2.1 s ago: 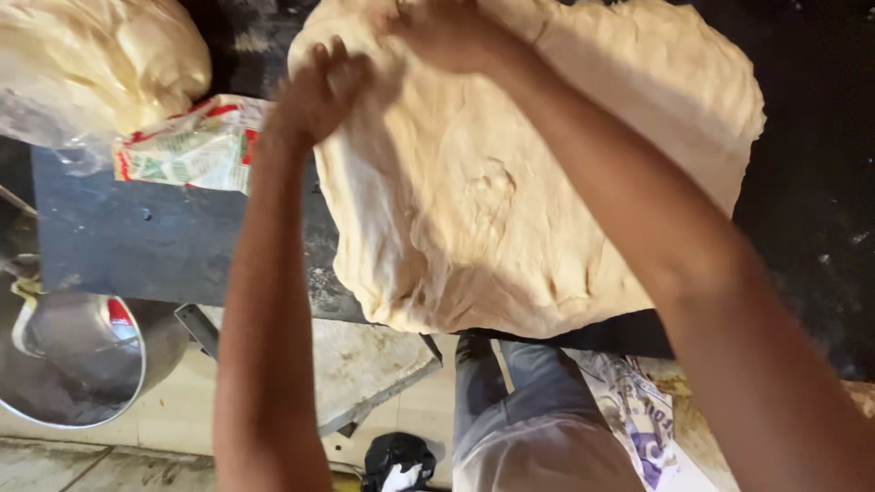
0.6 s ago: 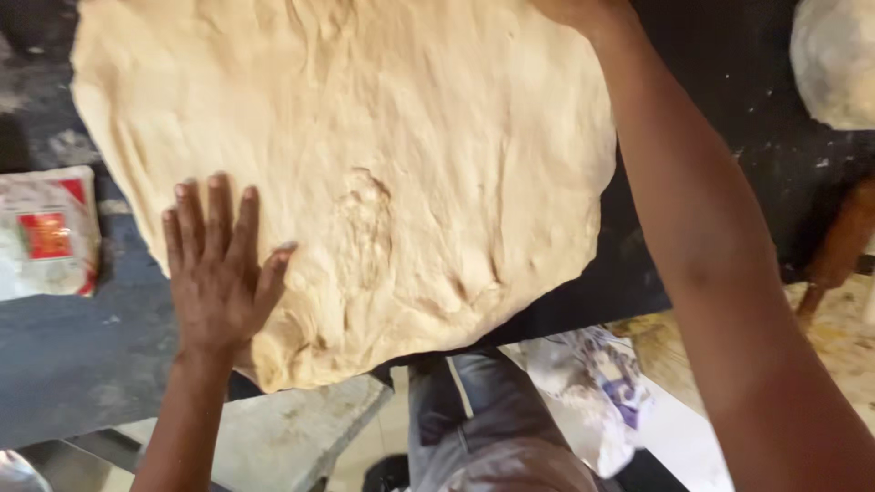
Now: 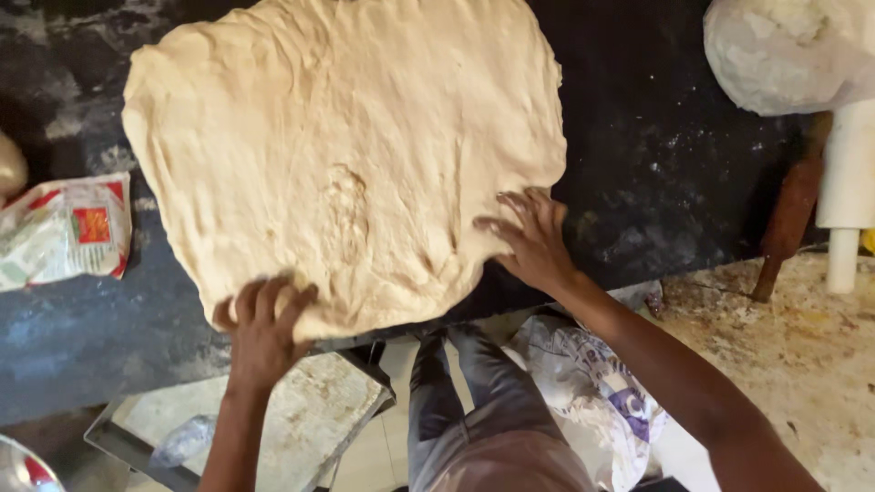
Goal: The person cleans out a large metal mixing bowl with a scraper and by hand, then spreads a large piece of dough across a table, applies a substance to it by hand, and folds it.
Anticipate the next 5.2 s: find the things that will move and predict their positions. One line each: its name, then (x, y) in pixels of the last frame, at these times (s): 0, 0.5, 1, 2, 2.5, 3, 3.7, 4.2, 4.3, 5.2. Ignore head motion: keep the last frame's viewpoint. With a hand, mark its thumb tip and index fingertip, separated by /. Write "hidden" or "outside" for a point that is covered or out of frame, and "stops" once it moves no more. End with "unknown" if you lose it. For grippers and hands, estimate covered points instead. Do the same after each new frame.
large sheet of dough: (342, 150) (355, 153) (370, 158) (366, 171) (353, 154) (361, 160) (368, 150) (370, 146) (381, 143) (355, 163)
left hand: (323, 337)/(313, 282) (244, 382)/(221, 317) (251, 237)/(220, 190) (240, 32)/(211, 2) (322, 36)/(315, 6) (388, 43)/(386, 5) (289, 184)/(269, 137) (237, 201)/(231, 173) (220, 190)/(211, 156) (452, 322)/(459, 277)
right hand: (486, 259)/(476, 221) (584, 259)/(577, 230) (431, 214)/(425, 186) (343, 28)/(352, 3) unknown

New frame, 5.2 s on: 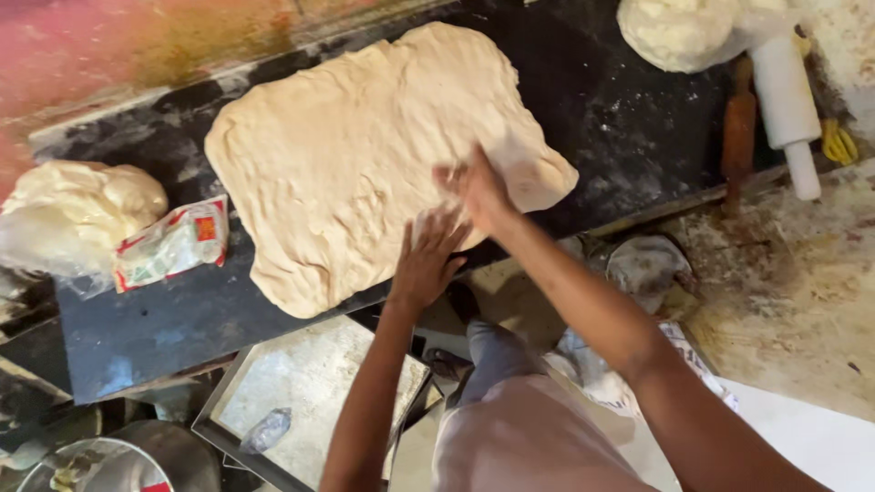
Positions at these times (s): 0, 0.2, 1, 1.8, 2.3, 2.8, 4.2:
red and white plastic packet: (175, 243) (175, 243) (175, 243) (175, 243) (175, 243) (175, 243) (492, 157)
left hand: (461, 265)/(459, 226) (473, 249)/(474, 229) (460, 284)/(462, 245) (362, 313)/(344, 292) (305, 281)/(251, 277) (192, 263)/(141, 262) (458, 140)/(464, 113)
right hand: (479, 146)/(457, 156) (491, 118)/(510, 100) (524, 211)/(543, 178) (380, 250)/(381, 254) (292, 275)/(273, 248) (236, 195)/(233, 162) (479, 127)/(472, 116)

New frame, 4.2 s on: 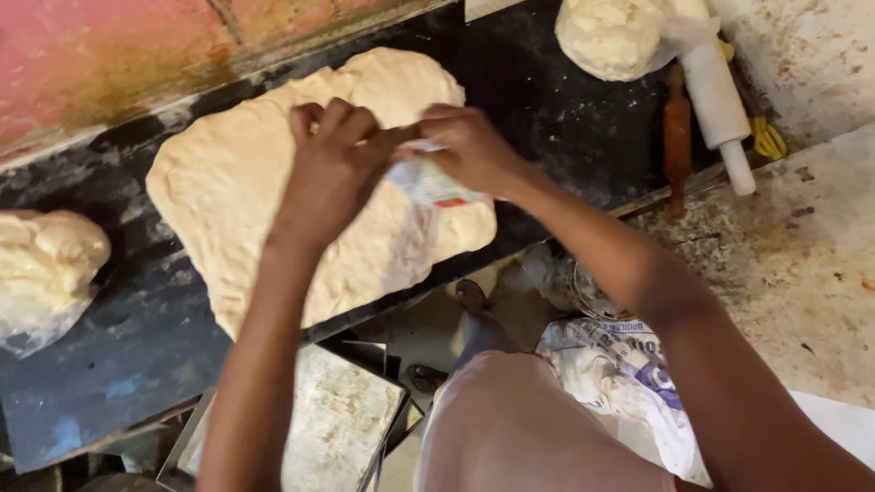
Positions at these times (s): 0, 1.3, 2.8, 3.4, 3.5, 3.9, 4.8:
large sheet of dough: (321, 198) (335, 186) (324, 184) (331, 188) (332, 188) (338, 187) (349, 185)
red and white plastic packet: (435, 175) (575, 79) stops
left hand: (394, 164)/(397, 137) (427, 289)/(432, 253) (275, 277)/(255, 250) (269, 258)/(263, 234) (260, 258)/(253, 235) (254, 244)/(224, 218) (228, 220)/(189, 199)
right hand: (419, 146)/(411, 136) (421, 207)/(440, 204) (295, 212)/(316, 260) (285, 205)/(298, 250) (290, 213)/(300, 242) (255, 251)/(252, 199) (216, 193)/(206, 176)

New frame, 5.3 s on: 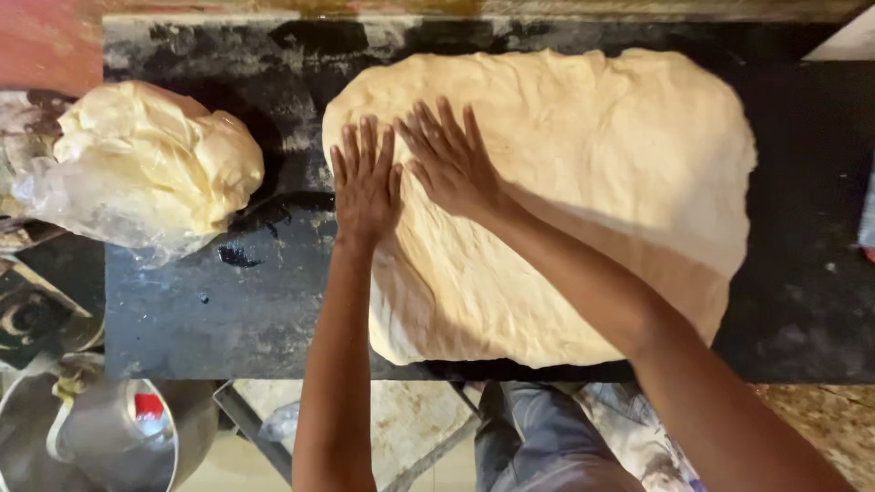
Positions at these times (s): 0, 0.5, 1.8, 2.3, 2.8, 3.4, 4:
large sheet of dough: (544, 205) (548, 197) (522, 197) (544, 213) (542, 216) (547, 207) (547, 207)
clear bag of smooth pale fat: (144, 171) (144, 171) (144, 171) (144, 171) (144, 171) (144, 171) (147, 202)
left hand: (401, 166)/(391, 126) (388, 115)/(368, 74) (447, 246)/(433, 200) (552, 388)/(561, 334) (508, 371)/(525, 340) (175, 268)/(148, 269) (237, 248)/(244, 274)
right hand: (412, 164)/(401, 119) (397, 105)/(400, 55) (668, 110)/(702, 85) (657, 301)/(679, 259) (656, 269)/(611, 280) (543, 323)/(556, 271) (535, 327)/(547, 268)

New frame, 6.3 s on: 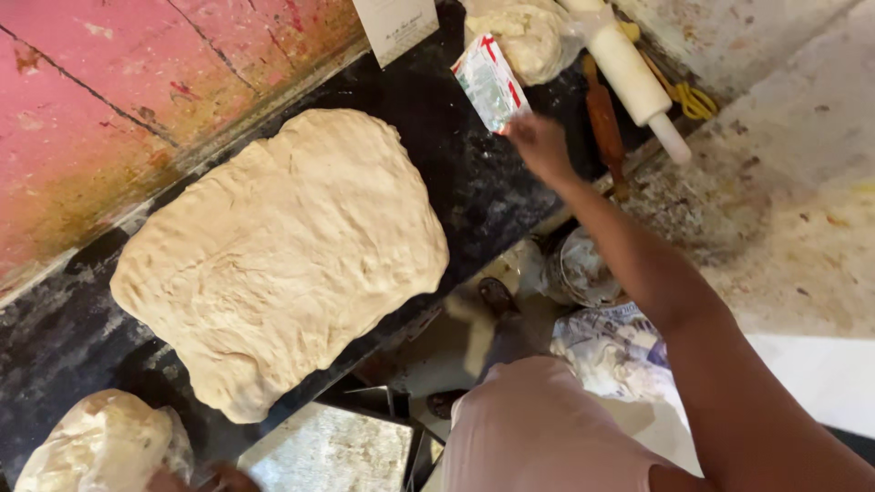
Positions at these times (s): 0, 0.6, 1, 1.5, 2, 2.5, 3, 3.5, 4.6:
red and white plastic packet: (489, 85) (489, 96) (502, 86) (554, 109) (584, 131) (583, 114) (534, 67) stops
clear bag of lumpy pale butter: (522, 36) (522, 36) (522, 36) (522, 36) (521, 37) (494, 56) (442, 110) (442, 108) (304, 217)
left hand: (217, 442)/(176, 445) (401, 212)/(395, 182) (461, 103)/(444, 68) (485, 53)/(469, 71) (513, 76)/(519, 86) (458, 106)/(461, 109) (417, 174)/(426, 178) (416, 168)/(425, 170) (256, 285)/(256, 258)
right hand: (505, 134)/(510, 131) (487, 69)/(499, 63) (524, 67)/(527, 68) (583, 97)/(583, 101) (601, 124)/(600, 127) (604, 96)/(601, 102) (527, 14)/(531, 16) outside/(547, 3) (330, 173)/(321, 165)

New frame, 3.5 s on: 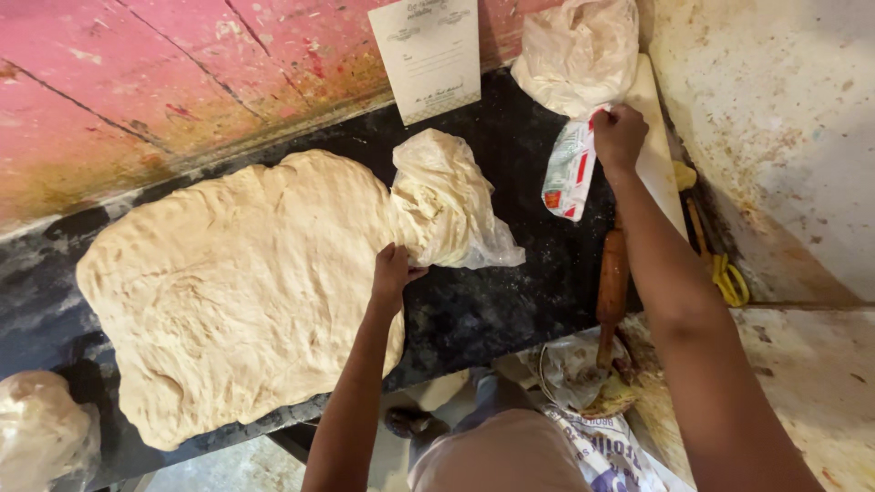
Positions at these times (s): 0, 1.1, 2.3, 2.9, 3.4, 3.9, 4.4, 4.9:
clear bag of smooth pale fat: (44, 430) (44, 430) (47, 428) outside stops
clear bag of lumpy pale butter: (444, 202) (247, 312) outside outside outside outside outside outside
handful of pale butter: hidden hidden hidden hidden hidden hidden (24, 357) (201, 241)
left hand: (404, 246)/(413, 249) (172, 360)/(187, 323) (59, 424)/(11, 409) (1, 438)/outside (48, 417)/(7, 415) (80, 344)/(39, 353) (79, 346)/(51, 351) (31, 352)/outside
right hand: (601, 107)/(605, 115) (280, 272)/(280, 251) (13, 289)/(28, 289) (10, 393)/(21, 382) (20, 388)/(7, 382) (46, 332)/(15, 285) outside/(27, 339) (188, 263)/(200, 244)

